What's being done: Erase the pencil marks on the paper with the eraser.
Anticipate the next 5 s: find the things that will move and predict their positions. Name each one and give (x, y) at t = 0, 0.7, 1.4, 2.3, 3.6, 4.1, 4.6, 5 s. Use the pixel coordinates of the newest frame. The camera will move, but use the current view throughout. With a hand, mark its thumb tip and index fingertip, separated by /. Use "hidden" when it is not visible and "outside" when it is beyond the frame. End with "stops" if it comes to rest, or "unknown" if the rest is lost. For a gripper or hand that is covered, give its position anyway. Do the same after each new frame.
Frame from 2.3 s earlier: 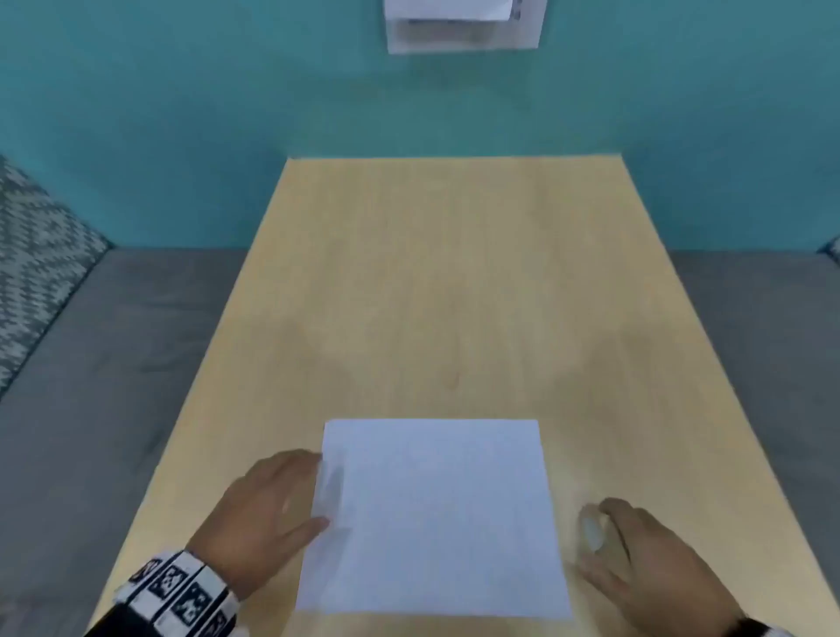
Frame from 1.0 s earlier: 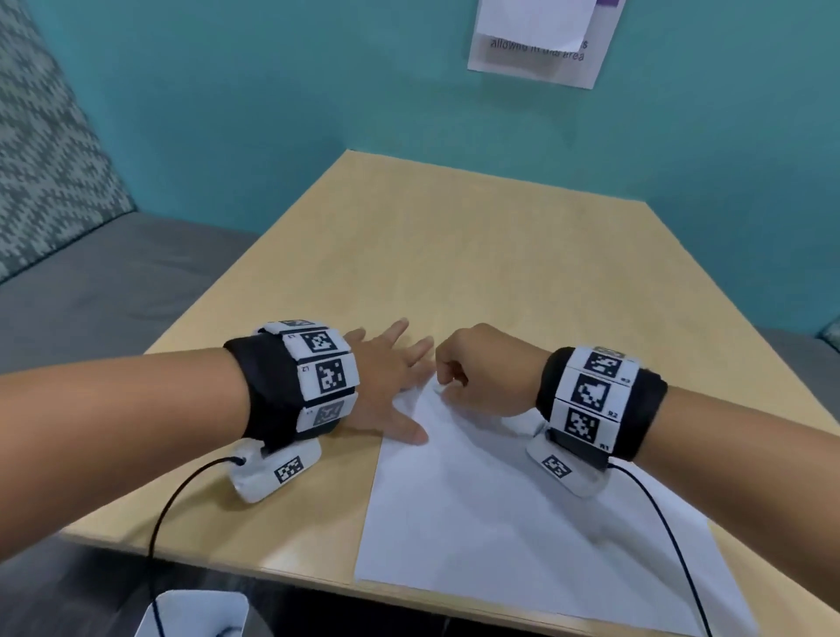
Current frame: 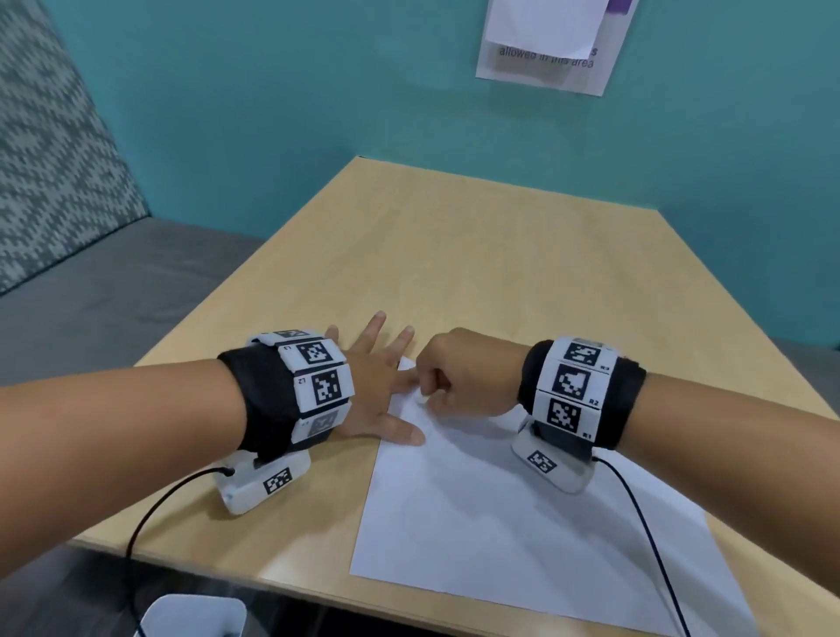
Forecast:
small white eraser: (424, 399) (452, 381) (457, 376) (456, 384) (461, 398) (449, 419) (464, 407) (475, 391)
left hand: (422, 439)/(427, 376) (420, 441)/(431, 364) (434, 438)/(452, 362) (434, 456)/(449, 369) (449, 462)/(463, 376) (450, 460)/(459, 382) (450, 460)/(464, 365) (449, 460)/(463, 363)
right hand: (434, 395)/(442, 402) (458, 380)/(465, 383) (467, 373)/(472, 379) (461, 383)/(467, 388) (472, 394)/(477, 399) (458, 417)/(468, 421) (479, 402)/(490, 404) (484, 389)/(495, 391)

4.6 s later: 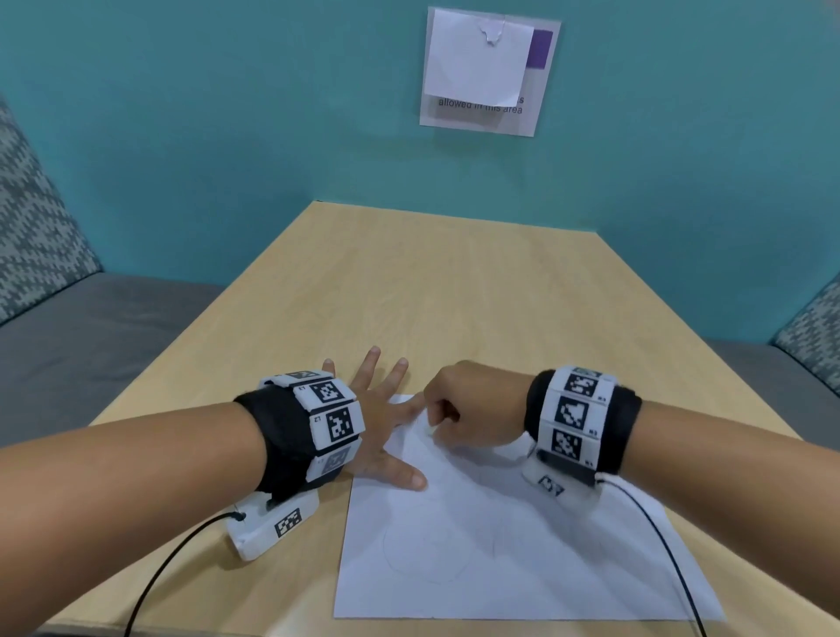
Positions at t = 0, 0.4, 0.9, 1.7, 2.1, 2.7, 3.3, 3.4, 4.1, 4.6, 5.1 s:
small white eraser: (432, 432) (442, 415) (431, 448) (441, 439) (454, 422) (442, 421) (435, 437) (421, 457) (413, 445) (409, 481) (427, 459)
left hand: (422, 487)/(430, 391) (421, 486)/(429, 389) (421, 485)/(427, 390) (421, 486)/(425, 390) (422, 483)/(424, 389) (423, 482)/(425, 389) (411, 513)/(419, 405) (409, 521)/(425, 409) (410, 527)/(428, 408) (410, 521)/(423, 414) (410, 522)/(421, 400)
right hand: (446, 425)/(457, 426) (449, 412)/(461, 413) (443, 440)/(454, 443) (449, 431)/(454, 435) (458, 419)/(467, 423) (444, 421)/(450, 427) (436, 436)/(438, 430) (422, 456)/(423, 458) (420, 443)/(419, 444) (417, 474)/(420, 476) (432, 457)/(439, 455)

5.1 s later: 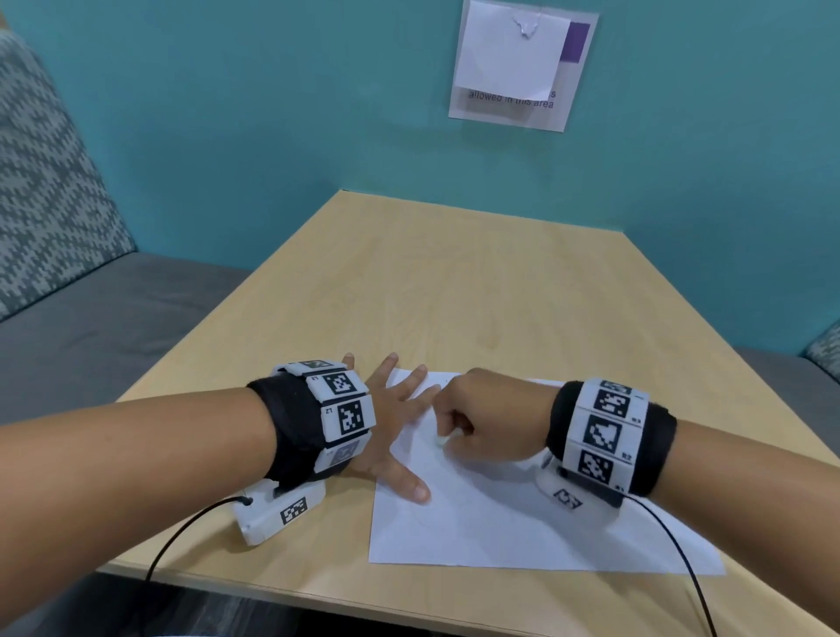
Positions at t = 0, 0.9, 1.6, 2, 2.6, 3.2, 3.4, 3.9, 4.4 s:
small white eraser: (444, 441) (454, 432) (448, 452) (471, 413) (468, 422) (470, 417) (467, 433) (456, 459) (477, 419)
left hand: (425, 500)/(439, 386) (425, 497)/(436, 385) (426, 495)/(435, 382) (455, 489)/(488, 386) (456, 496)/(474, 393) (455, 497)/(475, 392) (450, 498)/(473, 395) (451, 499)/(472, 403) (451, 496)/(470, 390)
right hand: (449, 439)/(456, 438) (460, 428)/(466, 431) (457, 449)/(466, 454) (481, 411)/(490, 414) (476, 421)/(479, 423) (479, 415)/(478, 417) (473, 427)/(473, 431) (467, 454)/(469, 458) (485, 414)/(495, 416)

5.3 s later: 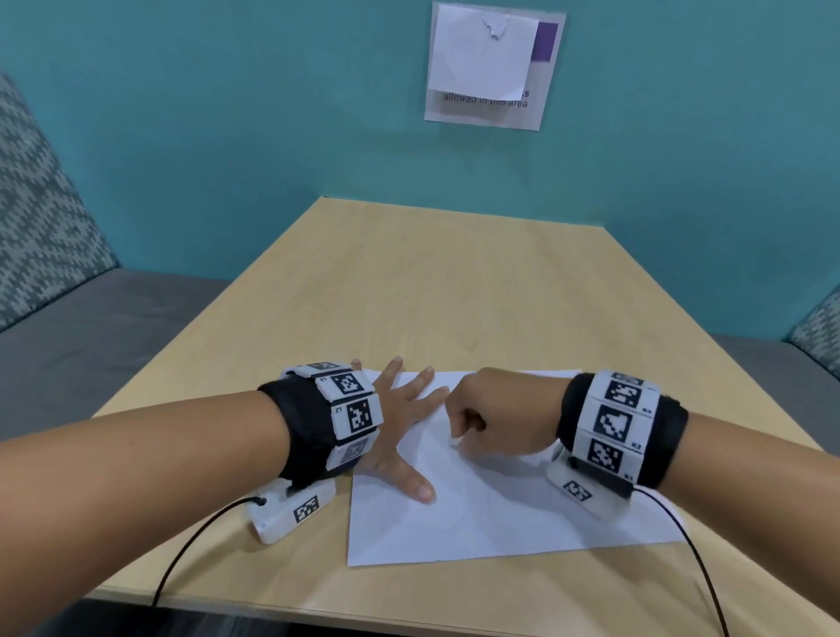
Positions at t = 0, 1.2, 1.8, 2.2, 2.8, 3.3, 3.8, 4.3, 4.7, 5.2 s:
white paper sheet with pencil marks: (493, 448) (484, 431) stops
small white eraser: (457, 441) (456, 435) (424, 471) (416, 474) (426, 483) (433, 507) (450, 453) (456, 433) (459, 436) (455, 462)
left hand: (430, 501)/(446, 389) (435, 502)/(443, 384) (402, 541)/(438, 426) (404, 537)/(439, 428) (401, 537)/(435, 413) (401, 537)/(430, 407) (399, 540)/(431, 409) (401, 538)/(432, 409) (404, 531)/(437, 406) (423, 527)/(462, 409)
right hand: (461, 434)/(472, 437) (459, 432)/(461, 433) (428, 465)/(430, 467) (422, 464)/(423, 468) (434, 474)/(437, 475) (435, 503)/(443, 503) (456, 448)/(460, 449) (462, 433)/(467, 435) (461, 435)/(468, 434) (462, 462)/(463, 466)

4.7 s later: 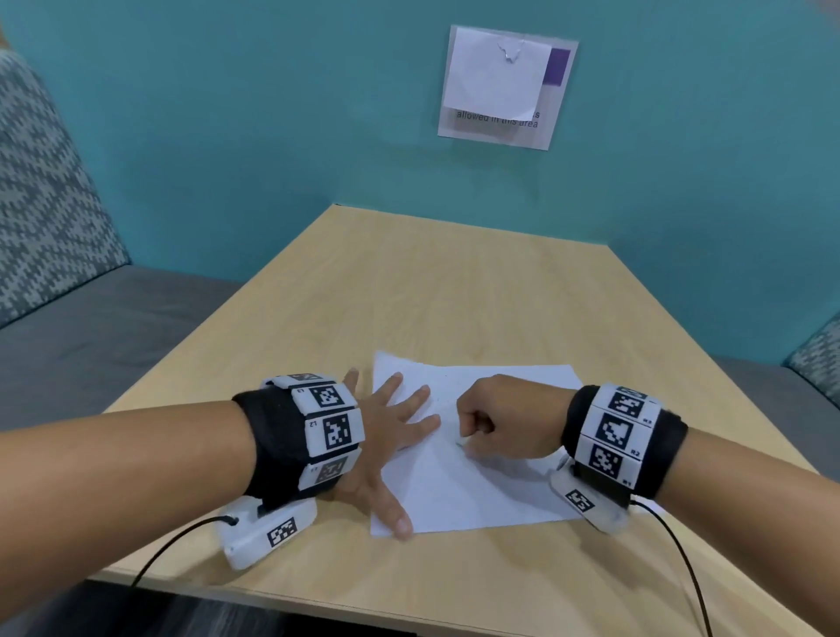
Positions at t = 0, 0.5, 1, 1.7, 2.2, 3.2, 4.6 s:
small white eraser: (463, 441) (459, 465) (456, 489) (474, 446) (482, 458) (473, 492) (482, 457)
left hand: (407, 531)/(442, 411) (425, 528)/(467, 415) (425, 527)/(463, 414) (422, 527)/(461, 413) (416, 529)/(455, 413) (433, 534)/(480, 423) (430, 534)/(479, 421)
right hand: (465, 440)/(472, 439) (465, 465)/(467, 470) (462, 484)/(471, 486) (478, 445)/(488, 445) (481, 457)/(486, 456) (477, 485)/(481, 486) (489, 452)/(492, 456)

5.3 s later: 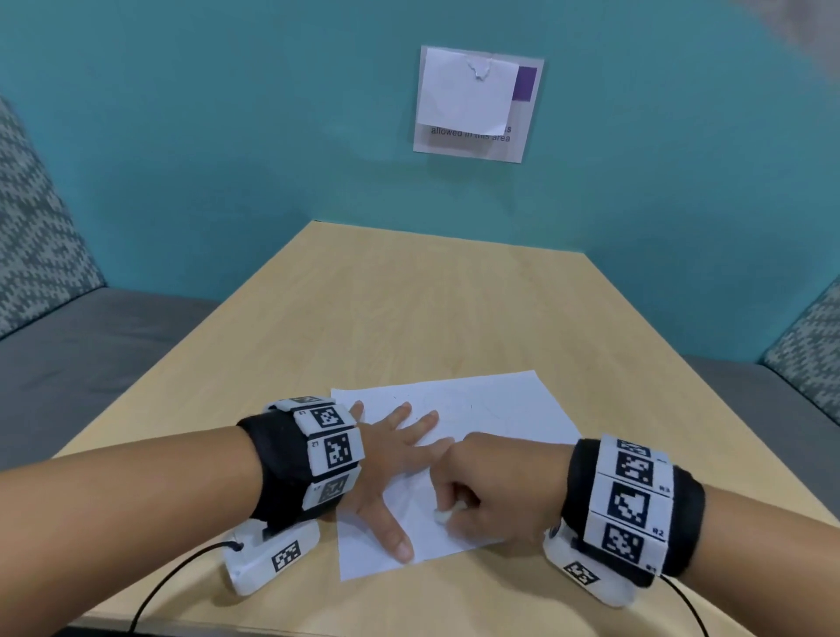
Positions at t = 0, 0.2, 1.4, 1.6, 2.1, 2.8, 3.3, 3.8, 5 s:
white paper sheet with pencil marks: (455, 453) (454, 466) (449, 516) stops
small white eraser: (444, 516) (467, 475) (432, 428) (427, 438) (426, 442) (454, 428) (438, 463) (442, 458) (470, 426)
left hand: (404, 558)/(458, 440) (393, 572)/(455, 448) (418, 499)/(435, 407) (419, 499)/(437, 408) (415, 502)/(435, 411) (412, 506)/(428, 410) (436, 497)/(455, 416) (437, 500)/(455, 411) (451, 495)/(466, 408)
right hand: (453, 512)/(462, 511) (469, 474)/(470, 471) (437, 426)/(445, 428) (434, 433)/(445, 438) (430, 439)/(439, 440) (453, 428)/(461, 426) (447, 461)/(454, 459) (446, 456)/(454, 454) (472, 426)/(476, 424)

